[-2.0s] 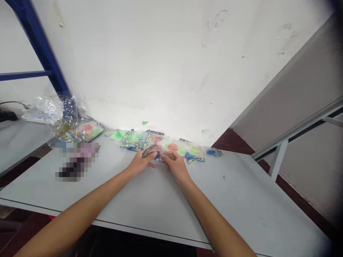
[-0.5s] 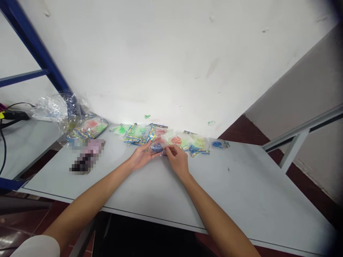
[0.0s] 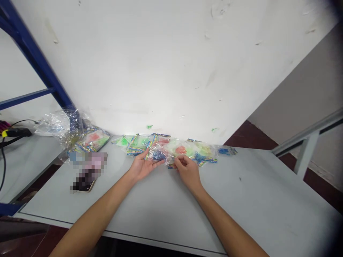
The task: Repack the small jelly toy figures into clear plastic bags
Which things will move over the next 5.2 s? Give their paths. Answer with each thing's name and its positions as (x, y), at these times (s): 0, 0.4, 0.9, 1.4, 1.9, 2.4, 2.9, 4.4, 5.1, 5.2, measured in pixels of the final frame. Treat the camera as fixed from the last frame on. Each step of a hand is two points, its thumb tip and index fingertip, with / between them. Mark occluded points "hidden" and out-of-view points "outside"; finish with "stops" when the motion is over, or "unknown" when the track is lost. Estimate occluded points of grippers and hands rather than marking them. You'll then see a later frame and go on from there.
blue jelly hand toy: (158, 155) (159, 156) (157, 156) (161, 159) (164, 164) (169, 166) (169, 166) (170, 168) (167, 169) (165, 168)
clear bag with blue printed header: (157, 151) (158, 153) (154, 153) (155, 154) (161, 156) (131, 180) (128, 179) stops
left hand: (151, 147)/(159, 145) (150, 148)/(157, 145) (149, 148)/(157, 146) (157, 156)/(159, 156) (161, 157)/(166, 159) (131, 171)/(117, 156) (173, 162)/(170, 151) (170, 162)/(172, 164) (169, 158)/(172, 163) (167, 155)/(172, 161)
right hand: (176, 159)/(175, 164) (176, 159)/(178, 157) (173, 164)/(167, 161) (172, 162)/(168, 160) (167, 167)/(163, 165) (171, 164)/(173, 167) (173, 162)/(173, 168) (176, 159)/(177, 155) (177, 162)/(176, 164) (176, 164)/(173, 163)

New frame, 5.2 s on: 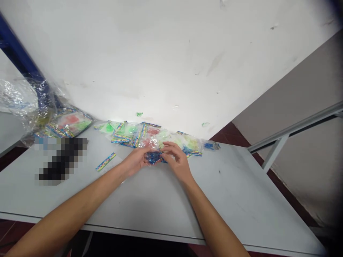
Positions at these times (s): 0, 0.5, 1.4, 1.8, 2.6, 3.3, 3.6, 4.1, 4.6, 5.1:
blue jelly hand toy: (153, 157) (155, 156) (152, 154) (160, 157) (169, 171) (178, 173) (183, 181) (179, 179) stops
small clear plastic wrapper: (153, 157) (155, 157) (151, 153) (150, 154) (152, 174) (160, 177) (158, 180) (161, 187) (150, 195) (148, 194)
left hand: (156, 145)/(160, 150) (156, 148)/(160, 149) (147, 144)/(152, 145) (149, 148)/(153, 147) (151, 170)/(147, 158) (156, 173)/(162, 171) (158, 178)/(156, 173) (160, 186)/(158, 187) (150, 190)/(153, 187) (119, 178)/(119, 162)
right hand: (164, 154)/(162, 153) (163, 154)/(161, 153) (160, 157)/(157, 156) (166, 156)/(163, 154) (172, 165)/(170, 164) (182, 170)/(178, 166) (185, 176)/(181, 173) (181, 174)/(179, 172) (180, 170)/(177, 166) (174, 148)/(182, 142)

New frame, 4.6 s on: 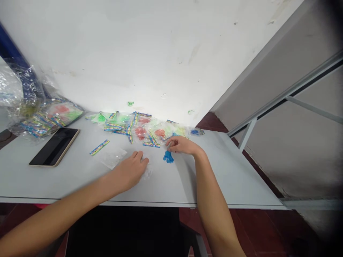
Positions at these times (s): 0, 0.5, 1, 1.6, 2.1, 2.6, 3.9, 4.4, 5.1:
red jelly hand toy: (160, 133) (160, 133) (174, 124) (143, 141) (137, 142) (138, 135) (140, 140) (155, 130) (149, 135)
clear bag with blue printed header: (159, 136) (159, 136) (173, 128) (140, 145) (133, 147) (135, 137) (135, 142) (118, 147) (93, 155)
small clear plastic wrapper: hidden hidden hidden hidden hidden hidden (142, 139) (154, 131) (149, 135)
left hand: (143, 167)/(146, 165) (114, 158)/(113, 146) (148, 137)/(148, 129) (145, 130)/(148, 132) (145, 129)/(148, 134) (141, 127)/(140, 126) (142, 125)/(134, 134) (127, 133)/(124, 133) (151, 137)/(149, 126)
right hand: (170, 150)/(167, 147) (164, 132)/(171, 128) (180, 123)/(180, 125) (151, 132)/(153, 135) (151, 135)/(152, 128) (153, 133)/(151, 130) (149, 134)/(146, 142) (162, 126)/(160, 130) (152, 132)/(151, 135)

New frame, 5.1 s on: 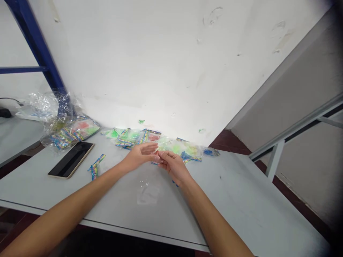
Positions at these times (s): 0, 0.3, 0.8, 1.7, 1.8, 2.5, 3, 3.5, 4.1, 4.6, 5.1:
red jelly hand toy: (157, 153) (152, 153) (142, 152) (151, 152) (152, 152) (152, 152) (155, 151) (173, 150) (192, 184) (190, 179) hidden
small clear plastic wrapper: (157, 153) (152, 156) (143, 158) (150, 156) (150, 156) (150, 157) (150, 155) (149, 158) (151, 199) (150, 193) (148, 184)
left hand: (159, 156)/(158, 143) (155, 154)/(156, 150) (149, 147)/(149, 148) (154, 154)/(154, 146) (154, 155)/(154, 146) (154, 154)/(154, 145) (152, 152)/(150, 143) (149, 152)/(148, 144) (154, 187)/(163, 176) (154, 187)/(163, 177) (153, 176)/(159, 165)
right hand: (161, 150)/(160, 154) (159, 149)/(160, 156) (155, 153)/(157, 149) (155, 156)/(153, 151) (155, 157)/(153, 151) (154, 158)/(152, 152) (163, 150)/(160, 149) (176, 146)/(173, 147) (190, 178)/(190, 185) (192, 174)/(194, 176) (164, 151)/(170, 145)

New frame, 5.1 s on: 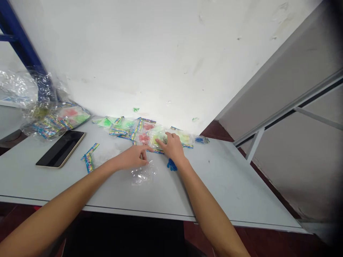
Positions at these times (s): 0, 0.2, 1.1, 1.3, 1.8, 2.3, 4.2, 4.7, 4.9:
yellow jelly hand toy: (156, 141) (157, 141) (148, 141) (144, 141) (144, 147) (146, 147) (152, 144) (157, 137) (153, 141)
clear bag with blue printed header: (155, 144) (157, 145) (150, 145) (145, 143) (143, 152) (145, 153) (146, 147) (108, 158) (104, 160)
small clear plastic wrapper: hidden hidden hidden hidden hidden hidden (153, 144) (154, 135) (152, 139)
left hand: (149, 164)/(155, 154) (148, 167)/(153, 156) (148, 135)/(149, 143) (143, 132)/(143, 139) (147, 136)/(141, 146) (154, 149)/(144, 152) (147, 137)/(148, 138) (104, 149)/(94, 133) (116, 139)/(108, 125)
right hand: (159, 141)/(165, 135) (156, 143)/(163, 134) (154, 141)/(160, 130) (152, 146)/(157, 133) (152, 145)/(153, 137) (158, 141)/(155, 143) unknown

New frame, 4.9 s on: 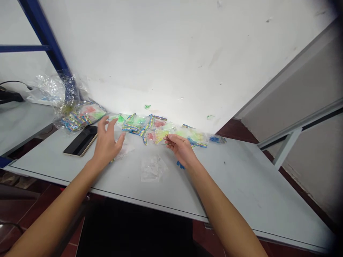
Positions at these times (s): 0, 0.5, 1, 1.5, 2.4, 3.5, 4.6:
yellow jelly hand toy: (162, 136) (165, 143) (156, 142) (156, 144) (158, 142) (159, 145) (161, 148)
small clear plastic wrapper: (161, 135) (165, 144) (157, 144) (159, 146) (157, 143) (158, 147) (153, 143)
left hand: (127, 134)/(121, 120) (169, 141)/(168, 135) (160, 136)/(163, 139) (160, 140)/(159, 139) (160, 140)/(158, 135) (162, 136)/(162, 143) (154, 134)/(155, 137)
right hand: (169, 135)/(166, 138) (166, 137)/(166, 143) (166, 137)/(166, 143) (169, 137)/(173, 135) (164, 141)/(162, 140) stops

